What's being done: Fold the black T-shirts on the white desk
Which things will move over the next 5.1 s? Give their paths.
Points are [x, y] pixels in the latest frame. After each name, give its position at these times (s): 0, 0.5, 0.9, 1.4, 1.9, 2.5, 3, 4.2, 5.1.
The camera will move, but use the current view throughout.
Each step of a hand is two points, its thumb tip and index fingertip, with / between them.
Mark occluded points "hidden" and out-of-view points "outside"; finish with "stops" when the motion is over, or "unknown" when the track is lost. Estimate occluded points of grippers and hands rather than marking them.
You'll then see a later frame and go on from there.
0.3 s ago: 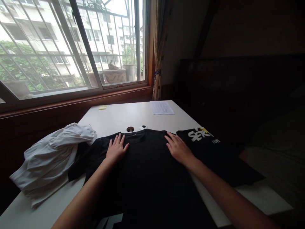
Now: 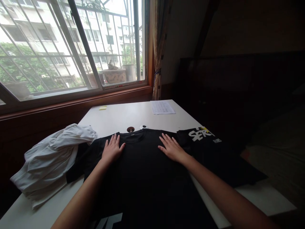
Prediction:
black Nike T-shirt: [141, 190] [140, 188] [139, 187] [139, 188] [138, 187] [139, 188] [137, 185] [134, 184] [134, 182]
right hand: [159, 147]/[160, 137] [162, 137]/[164, 130] [160, 135]/[161, 129] [177, 136]/[179, 132] [177, 128]/[178, 126] [179, 134]/[183, 125] [177, 129]/[182, 121] [176, 153]/[172, 152] [177, 157]/[173, 155]

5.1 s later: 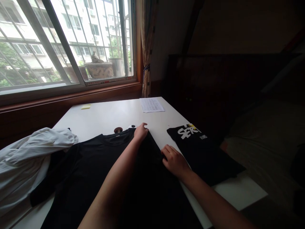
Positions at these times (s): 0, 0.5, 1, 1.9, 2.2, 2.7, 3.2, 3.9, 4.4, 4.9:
left hand: [147, 130]/[147, 125] [145, 130]/[148, 125] [153, 140]/[153, 132] [152, 138]/[152, 130] [148, 135]/[148, 128] [149, 135]/[148, 128] [149, 135]/[147, 128] [149, 137]/[151, 130] [152, 139]/[150, 130] [149, 137]/[149, 128]
right hand: [166, 157]/[162, 156] [168, 156]/[160, 151] [159, 164]/[154, 154] [169, 162]/[161, 153] [169, 160]/[165, 155] [167, 154]/[164, 155] [168, 153]/[166, 154] [164, 158]/[158, 156] [163, 162]/[161, 163] [162, 166]/[156, 162]

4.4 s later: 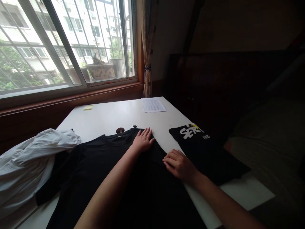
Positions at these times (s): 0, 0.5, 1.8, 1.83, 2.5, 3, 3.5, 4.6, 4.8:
black Nike T-shirt: [126, 190] [126, 190] [130, 193] [131, 193] [143, 185] stops
left hand: [154, 139]/[152, 131] [151, 138]/[151, 129] [101, 179]/[104, 163] [102, 179]/[105, 163] [102, 160]/[103, 150] [74, 159]/[72, 151] [70, 150]/[65, 141] [76, 149]/[72, 140] [87, 151]/[84, 140]
right hand: [166, 162]/[164, 163] [164, 166]/[158, 162] [132, 151]/[133, 139] [133, 150]/[134, 139] [148, 141]/[145, 133] [150, 140]/[146, 133] unknown

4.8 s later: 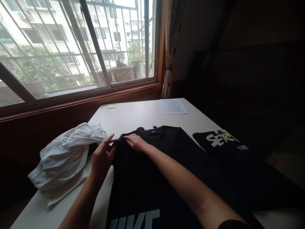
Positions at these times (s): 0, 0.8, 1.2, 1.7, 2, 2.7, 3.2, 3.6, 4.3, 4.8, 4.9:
left hand: [115, 145]/[114, 135] [119, 169]/[122, 158] [111, 168]/[116, 164] [117, 168]/[122, 168] [120, 171]/[123, 170] [116, 164]/[118, 154] [123, 168]/[127, 155] [124, 169]/[127, 156] [139, 178]/[141, 159] [134, 175]/[133, 157] [134, 176]/[133, 159]
right hand: [127, 141]/[123, 138] [129, 139]/[128, 131] [132, 138]/[130, 130] [125, 135]/[125, 130] [124, 135]/[123, 131] [126, 135]/[124, 130] [124, 137]/[124, 131] [127, 141]/[124, 132] [127, 138]/[124, 133] [125, 144]/[121, 141] [125, 148]/[120, 143]

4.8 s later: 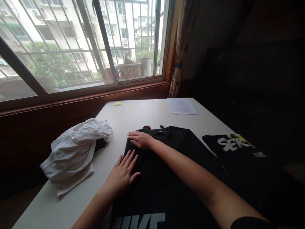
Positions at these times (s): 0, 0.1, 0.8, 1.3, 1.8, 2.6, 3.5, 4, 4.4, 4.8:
black Nike T-shirt: [171, 188] [171, 189] [171, 189] [169, 189] [168, 185] [158, 164] [155, 157] [154, 158] [156, 159] [157, 162]
left hand: [140, 174]/[139, 156] [140, 175]/[139, 157] [140, 176]/[139, 157] [139, 166]/[136, 159] [141, 165]/[141, 151] unknown
right hand: [131, 142]/[127, 138] [131, 145]/[126, 140] [141, 136]/[137, 130] [188, 148]/[183, 139] [183, 153]/[180, 141] [170, 132]/[171, 125] [167, 129]/[168, 122] [177, 142]/[173, 134] [196, 180]/[188, 162] [224, 196]/[215, 177]

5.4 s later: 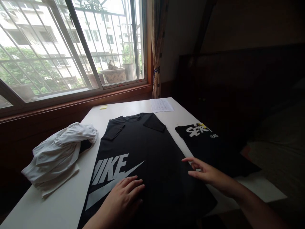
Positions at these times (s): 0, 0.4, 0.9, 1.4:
left hand: [140, 203]/[148, 188] [174, 220]/[176, 198] [189, 204]/[184, 188] [173, 180]/[174, 185]
right hand: [189, 172]/[182, 162] [187, 168]/[188, 172] [188, 161]/[183, 167] [183, 151]/[178, 156]

